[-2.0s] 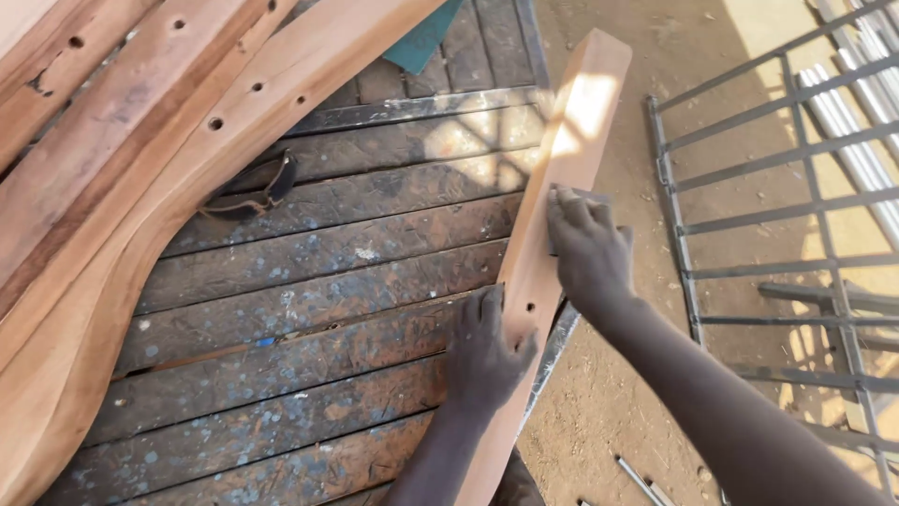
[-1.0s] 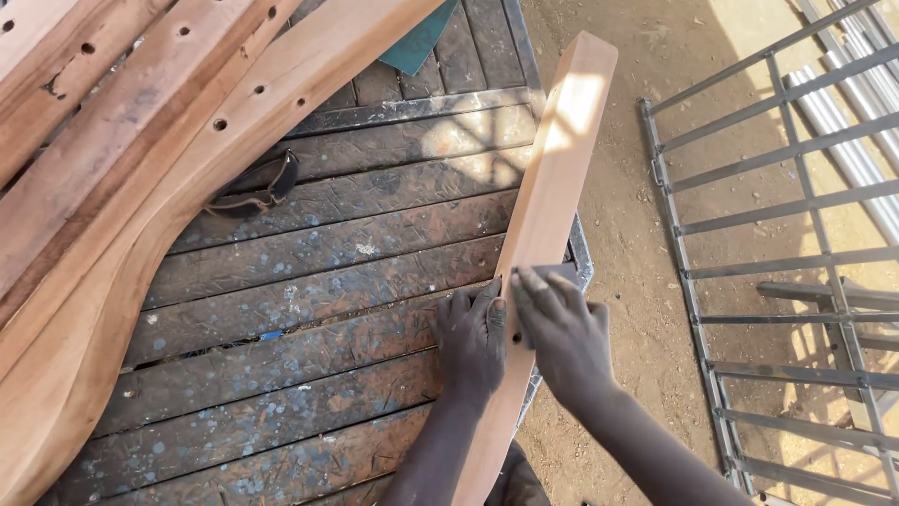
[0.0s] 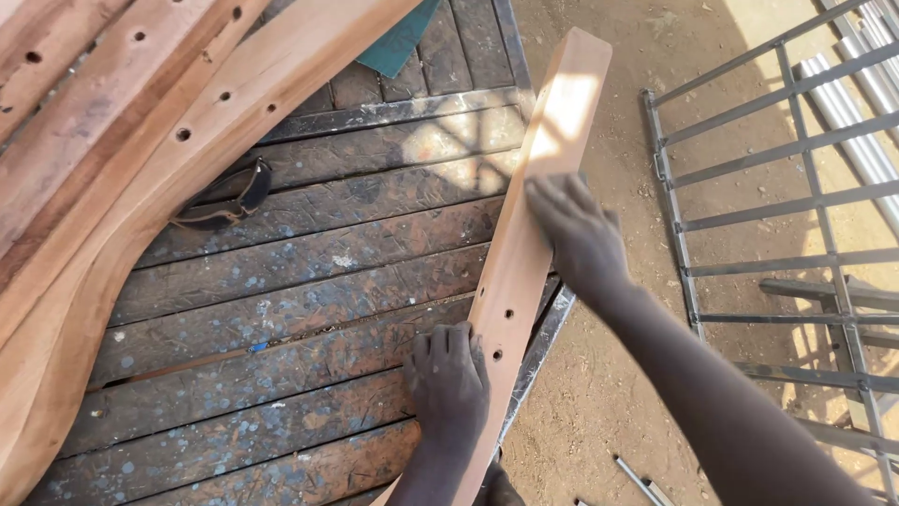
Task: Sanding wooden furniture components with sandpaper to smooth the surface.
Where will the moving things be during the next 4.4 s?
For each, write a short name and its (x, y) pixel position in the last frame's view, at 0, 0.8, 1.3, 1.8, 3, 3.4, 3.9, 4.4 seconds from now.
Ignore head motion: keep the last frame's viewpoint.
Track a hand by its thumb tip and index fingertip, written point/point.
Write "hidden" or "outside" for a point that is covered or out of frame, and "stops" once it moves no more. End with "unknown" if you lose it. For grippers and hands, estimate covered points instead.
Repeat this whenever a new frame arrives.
long curved wooden furniture piece: (475, 450) (482, 446) (468, 447) (470, 445) (454, 425) (423, 502) outside (436, 499)
folded grey sandpaper: (556, 200) (534, 347) (534, 369) (557, 307) (498, 424) (471, 486) (483, 413) (505, 377)
left hand: (477, 339)/(468, 331) (477, 331)/(464, 338) (432, 409)/(426, 426) (431, 414)/(425, 430) (435, 395)/(425, 410) outside outside outside
right hand: (558, 220)/(529, 183) (536, 395)/(505, 375) (527, 400)/(502, 389) (546, 326)/(527, 297) (468, 445)/(460, 407) outside/(429, 463) (444, 418)/(449, 381) (475, 393)/(470, 349)

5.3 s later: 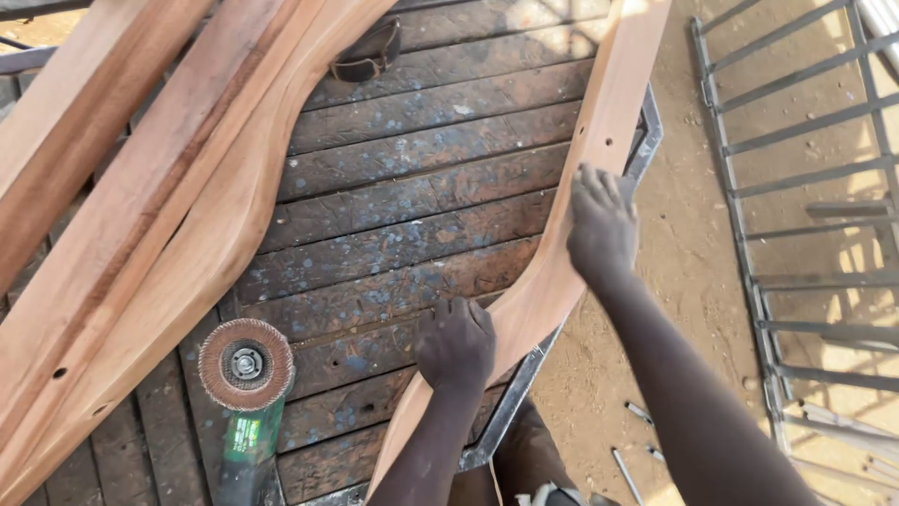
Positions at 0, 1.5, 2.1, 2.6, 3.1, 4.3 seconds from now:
folded grey sandpaper: (604, 194) (582, 280) (579, 330) (588, 318) (603, 299) (615, 246)
right hand: (581, 215)/(572, 174) (563, 291)/(555, 257) (566, 364)/(544, 321) (578, 350)/(557, 306) (583, 318)/(570, 279) (599, 271)/(590, 226)

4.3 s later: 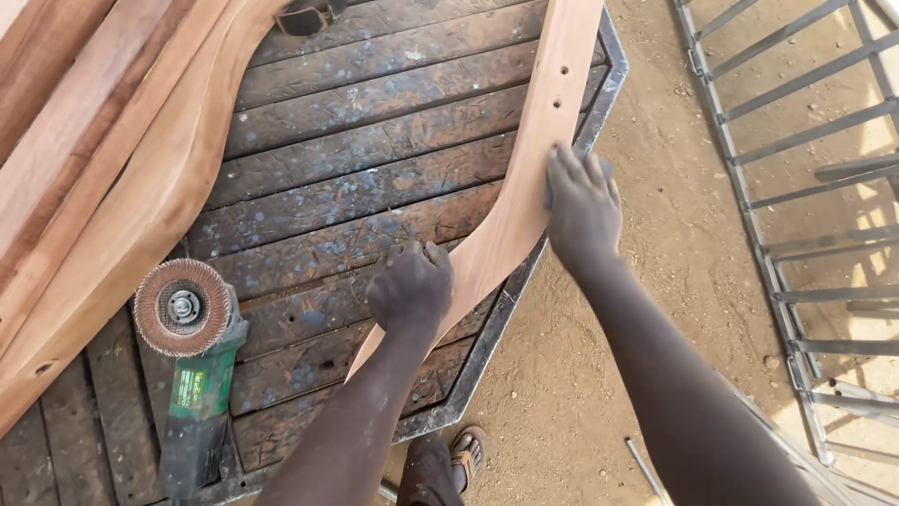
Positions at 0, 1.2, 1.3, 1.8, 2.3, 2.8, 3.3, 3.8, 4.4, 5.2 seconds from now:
long curved wooden furniture piece: (513, 225) (517, 214) (520, 209) (523, 206) (526, 190) (522, 199) (550, 114) (557, 73) (558, 94) (548, 97)
folded grey sandpaper: (579, 174) (568, 181) (582, 125) (586, 95) (584, 91) (583, 53) (625, 18) outside outside outside
left hand: (431, 250)/(424, 269) (429, 244)/(422, 262) (424, 241)/(422, 264) (476, 248)/(460, 252) (498, 209)/(482, 217) (494, 216)/(476, 223) (566, 15)/(542, 43) outside/(549, 16) (557, 2)/(544, 22) outside/(547, 12)
right hand: (564, 204)/(550, 156) (557, 216)/(538, 167) (574, 149)/(558, 110) (580, 115)/(562, 83) (583, 119)/(557, 77) (589, 73)/(556, 35) (606, 59)/(593, 9) outside outside outside

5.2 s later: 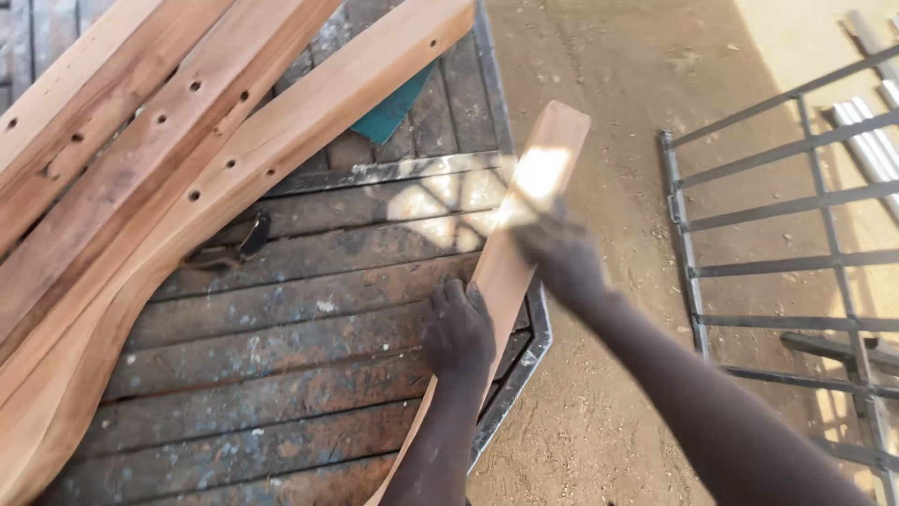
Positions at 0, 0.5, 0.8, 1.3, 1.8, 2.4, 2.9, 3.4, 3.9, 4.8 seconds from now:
long curved wooden furniture piece: (438, 408) (395, 493) outside outside outside outside outside outside outside outside
folded grey sandpaper: (542, 232) (526, 289) (438, 478) outside (425, 503) outside outside outside outside outside
left hand: (472, 284)/(461, 296) (454, 341)/(444, 349) outside outside outside outside outside outside outside outside
right hand: (528, 239)/(518, 236) (500, 303)/(491, 274) (398, 505)/(405, 462) outside/(361, 484) (387, 504)/(402, 474) outside outside outside outside outside

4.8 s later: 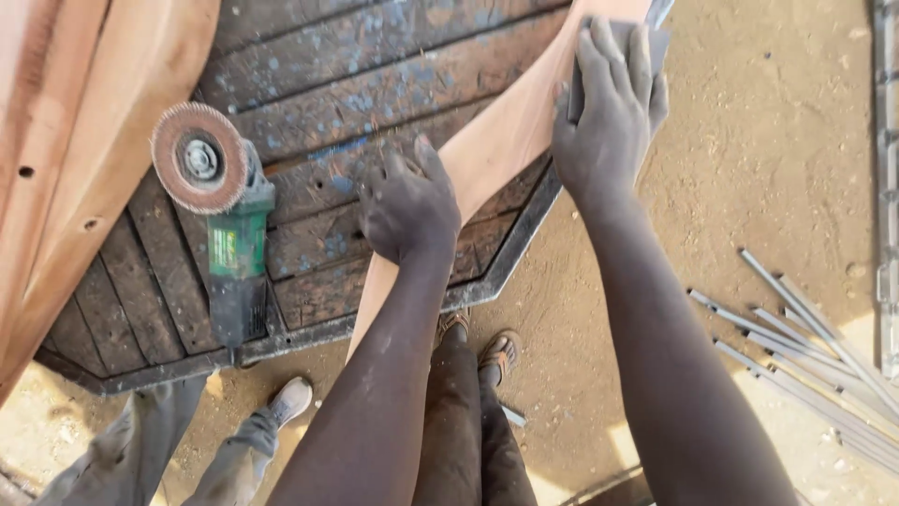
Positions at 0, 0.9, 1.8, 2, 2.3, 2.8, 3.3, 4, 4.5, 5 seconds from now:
long curved wooden furniture piece: (541, 101) (550, 86) (570, 68) (587, 57) (580, 64) (572, 64) (568, 68) (574, 66) (577, 64) (582, 65)
folded grey sandpaper: (615, 67) (614, 56) (593, 51) outside outside (616, 51) (596, 93) (643, 2) (566, 138) (565, 153)
left hand: (421, 140)/(398, 156) (443, 147)/(424, 169) (477, 102)/(456, 136) (483, 101)/(457, 130) (473, 98)/(453, 129) (459, 91)/(451, 117) (458, 97)/(449, 127) (466, 101)/(449, 130) (472, 95)/(456, 138) (480, 92)/(457, 134)
right hand: (562, 86)/(580, 37) (559, 85)/(579, 35) (574, 101)/(553, 64) outside (613, 24)/(592, 0) (587, 115)/(569, 67) (568, 123)/(547, 92) outside/(627, 3) (574, 79)/(612, 96) (579, 91)/(608, 113)

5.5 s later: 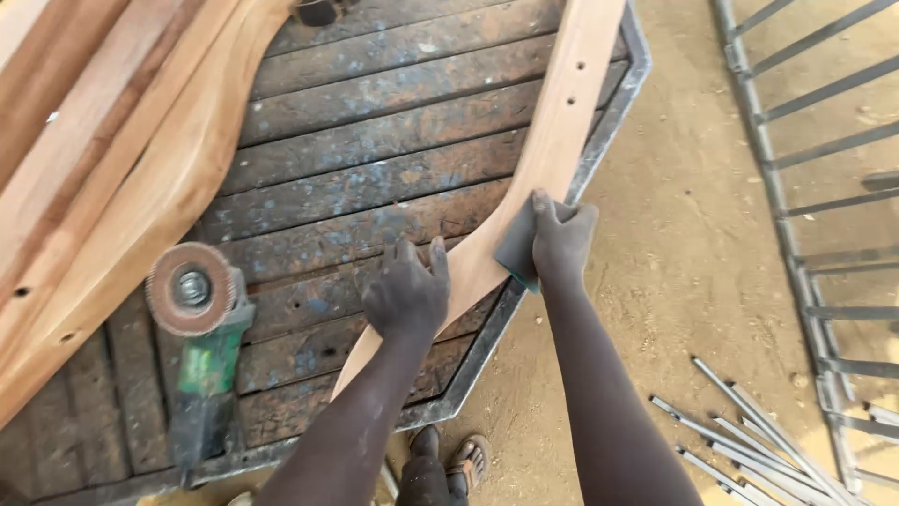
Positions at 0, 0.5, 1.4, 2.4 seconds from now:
long curved wooden furniture piece: (514, 222) (521, 220) (516, 220) (499, 235)
folded grey sandpaper: (528, 242) (510, 291) (513, 272) (507, 193)
right hand: (542, 192)/(567, 213) (518, 244)/(546, 261) (498, 229)/(544, 214) (505, 235)/(509, 168)

